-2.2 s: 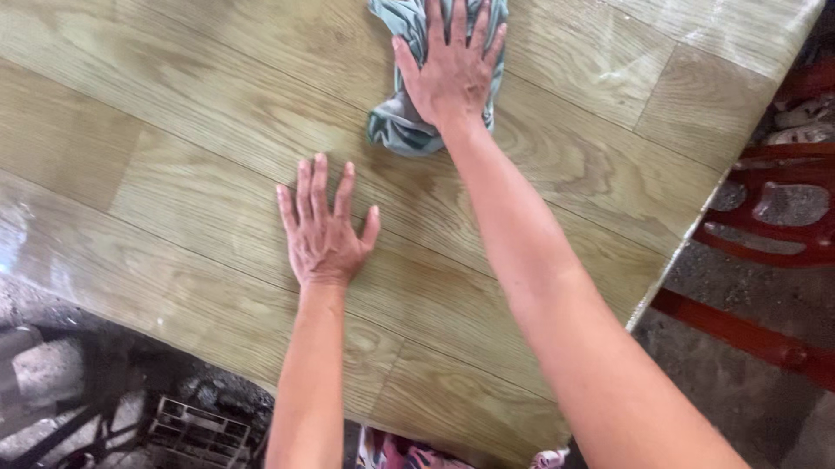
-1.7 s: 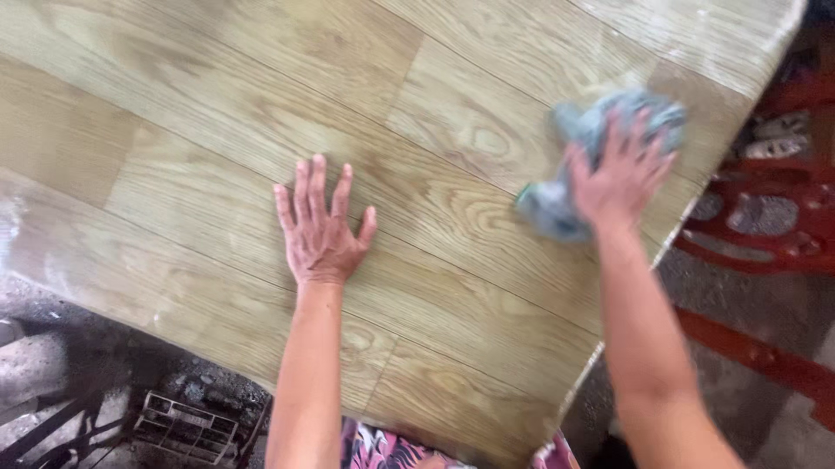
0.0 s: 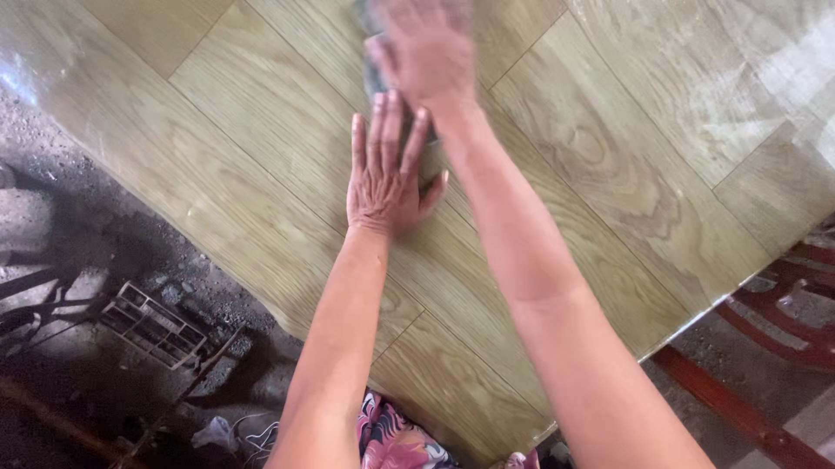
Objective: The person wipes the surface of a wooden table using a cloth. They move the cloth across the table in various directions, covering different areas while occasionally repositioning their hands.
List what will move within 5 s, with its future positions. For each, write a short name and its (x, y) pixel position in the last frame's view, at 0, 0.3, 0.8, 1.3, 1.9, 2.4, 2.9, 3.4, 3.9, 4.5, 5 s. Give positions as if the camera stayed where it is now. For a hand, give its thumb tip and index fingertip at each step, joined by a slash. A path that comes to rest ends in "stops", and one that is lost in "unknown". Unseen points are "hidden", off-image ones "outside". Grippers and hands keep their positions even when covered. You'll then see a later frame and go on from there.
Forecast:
pale blue-green cloth: (410, 42) (574, 45) (612, 61) (651, 77) (532, 110) (688, 221) (428, 189) (311, 54) (507, 263) (489, 293) (411, 248)
left hand: (445, 174)/(420, 109) (447, 173)/(429, 109) (447, 174)/(432, 109) (442, 167)/(435, 107) (438, 168)/(433, 105) (402, 199)/(391, 147) (340, 206)/(300, 155) (343, 210)/(288, 157) (337, 211)/(296, 163) (329, 209)/(298, 162) (316, 202)/(294, 153)
right hand: (388, 35)/outside (555, 26)/(573, 1) unknown

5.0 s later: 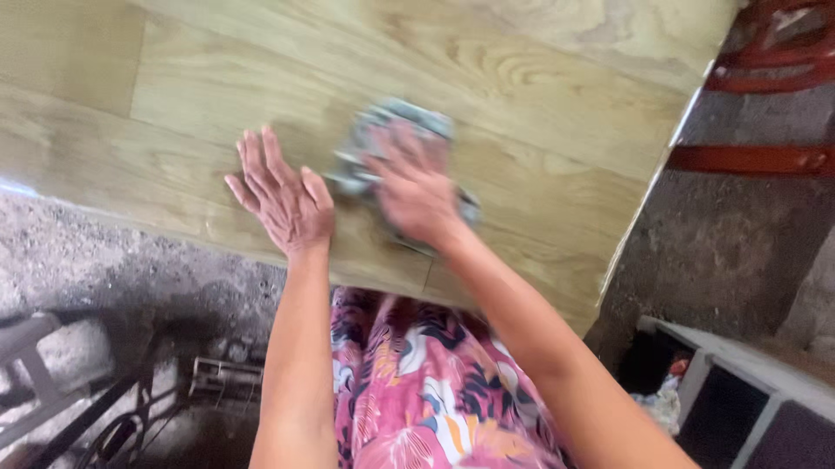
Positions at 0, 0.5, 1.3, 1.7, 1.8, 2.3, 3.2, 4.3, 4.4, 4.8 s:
pale blue-green cloth: (404, 169) (614, 78) (482, 139) (298, 128) (240, 108) outside outside outside outside outside
left hand: (304, 170)/(263, 132) (311, 168)/(267, 129) (316, 166)/(273, 128) (251, 139)/(230, 113) (183, 118)/(157, 89) outside outside outside outside outside
right hand: (385, 185)/(371, 155) (578, 59)/(618, 25) (446, 141)/(451, 99) (255, 139)/(245, 87) (199, 122)/(185, 65) outside outside outside outside outside

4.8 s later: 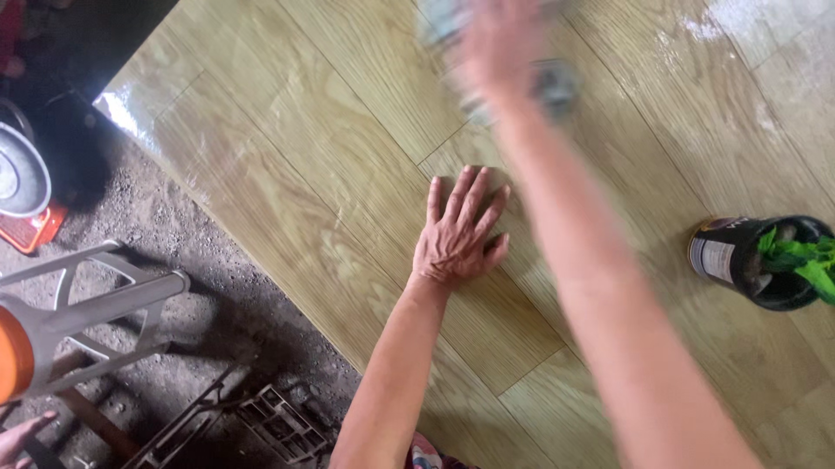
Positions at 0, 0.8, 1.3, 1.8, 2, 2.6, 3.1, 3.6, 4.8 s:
pale blue-green cloth: (498, 46) (618, 169) (385, 74) (704, 59) (656, 125) (559, 226) (565, 212) (475, 373) (244, 107)
left hand: (504, 238)/(500, 190) (503, 237)/(501, 184) (503, 242)/(498, 188) (503, 236)/(503, 184) (501, 234)/(500, 185) (494, 232)/(500, 186) (496, 228)/(504, 184) (445, 275)/(455, 254) (295, 223)/(254, 172)
right hand: (466, 29)/outside (591, 154)/(632, 122) (367, 89)/(359, 50) (673, 25)/(718, 0) (623, 112)/(671, 88) (520, 218)/(566, 190) (533, 207)/(567, 178) (427, 378)/(445, 342) (194, 156)/(181, 97)

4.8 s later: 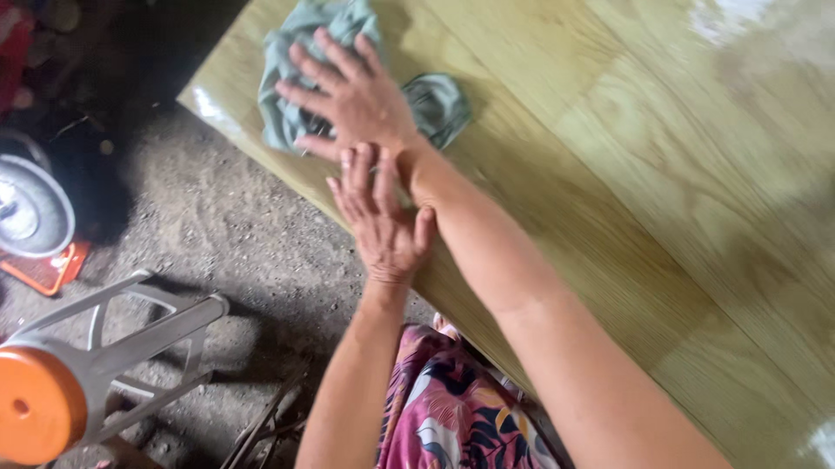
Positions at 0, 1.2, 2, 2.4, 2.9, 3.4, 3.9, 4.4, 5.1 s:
pale blue-green cloth: (350, 86) (810, 342) outside outside (799, 330) (613, 213) (540, 227) (792, 315) outside
left hand: (431, 203)/(382, 150) (781, 384)/(802, 339) (762, 342)/(764, 289) (769, 342)/(770, 290) (670, 310)/(692, 271) (497, 244)/(476, 206) (546, 286)/(523, 240) (778, 363)/(780, 320) outside
right hand: (299, 146)/(282, 81) (749, 343)/(783, 302) unknown

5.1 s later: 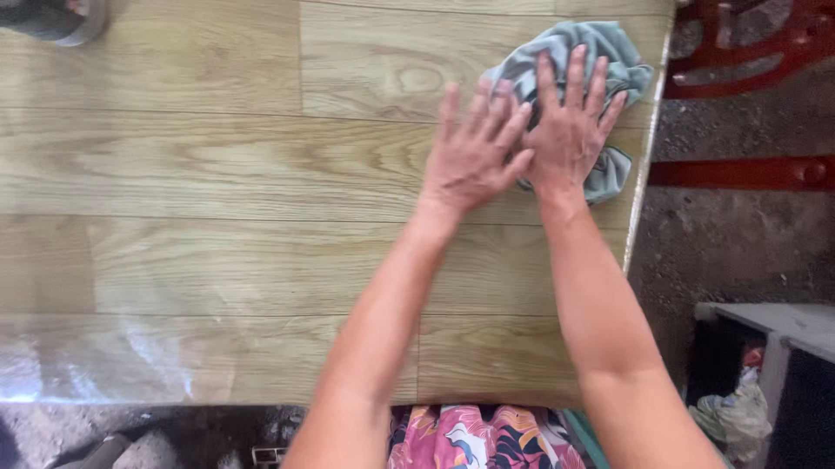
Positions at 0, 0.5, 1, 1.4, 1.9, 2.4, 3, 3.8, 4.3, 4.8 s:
pale blue-green cloth: (574, 104) (538, 16) (619, 91) outside (548, 6) outside outside outside outside outside
left hand: (516, 150)/(511, 101) (341, 101)/(298, 47) (341, 103)/(296, 48) (345, 109)/(303, 56) (318, 42)/(283, 4) outside outside outside outside outside
right hand: (521, 100)/(541, 58) outside (574, 67)/(619, 31) outside (491, 1)/outside outside outside outside outside outside

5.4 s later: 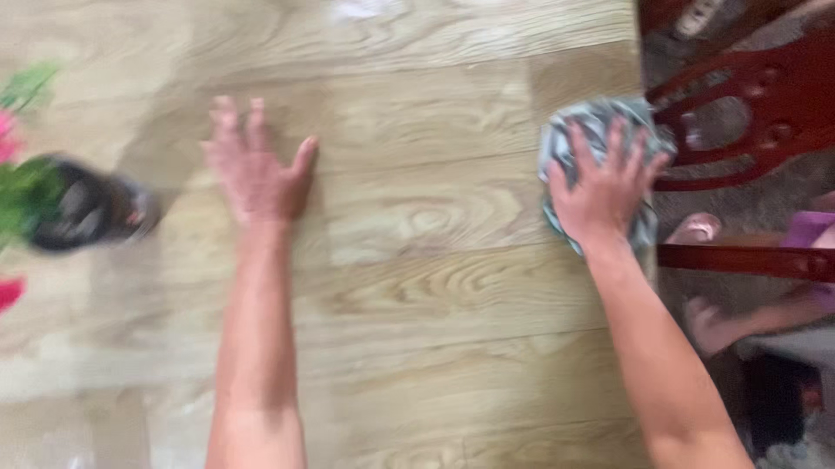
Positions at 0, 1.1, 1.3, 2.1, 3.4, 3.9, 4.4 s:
pale blue-green cloth: (603, 169) (311, 295) (266, 246) (501, 287) outside outside outside
left hand: (314, 145)/(253, 100) (217, 410)/(171, 390) (214, 412)/(167, 393) (286, 429)/(270, 408) outside outside outside
right hand: (553, 157)/(575, 117) (278, 315)/(259, 273) (231, 271)/(216, 226) (461, 308)/(463, 261) outside outside outside

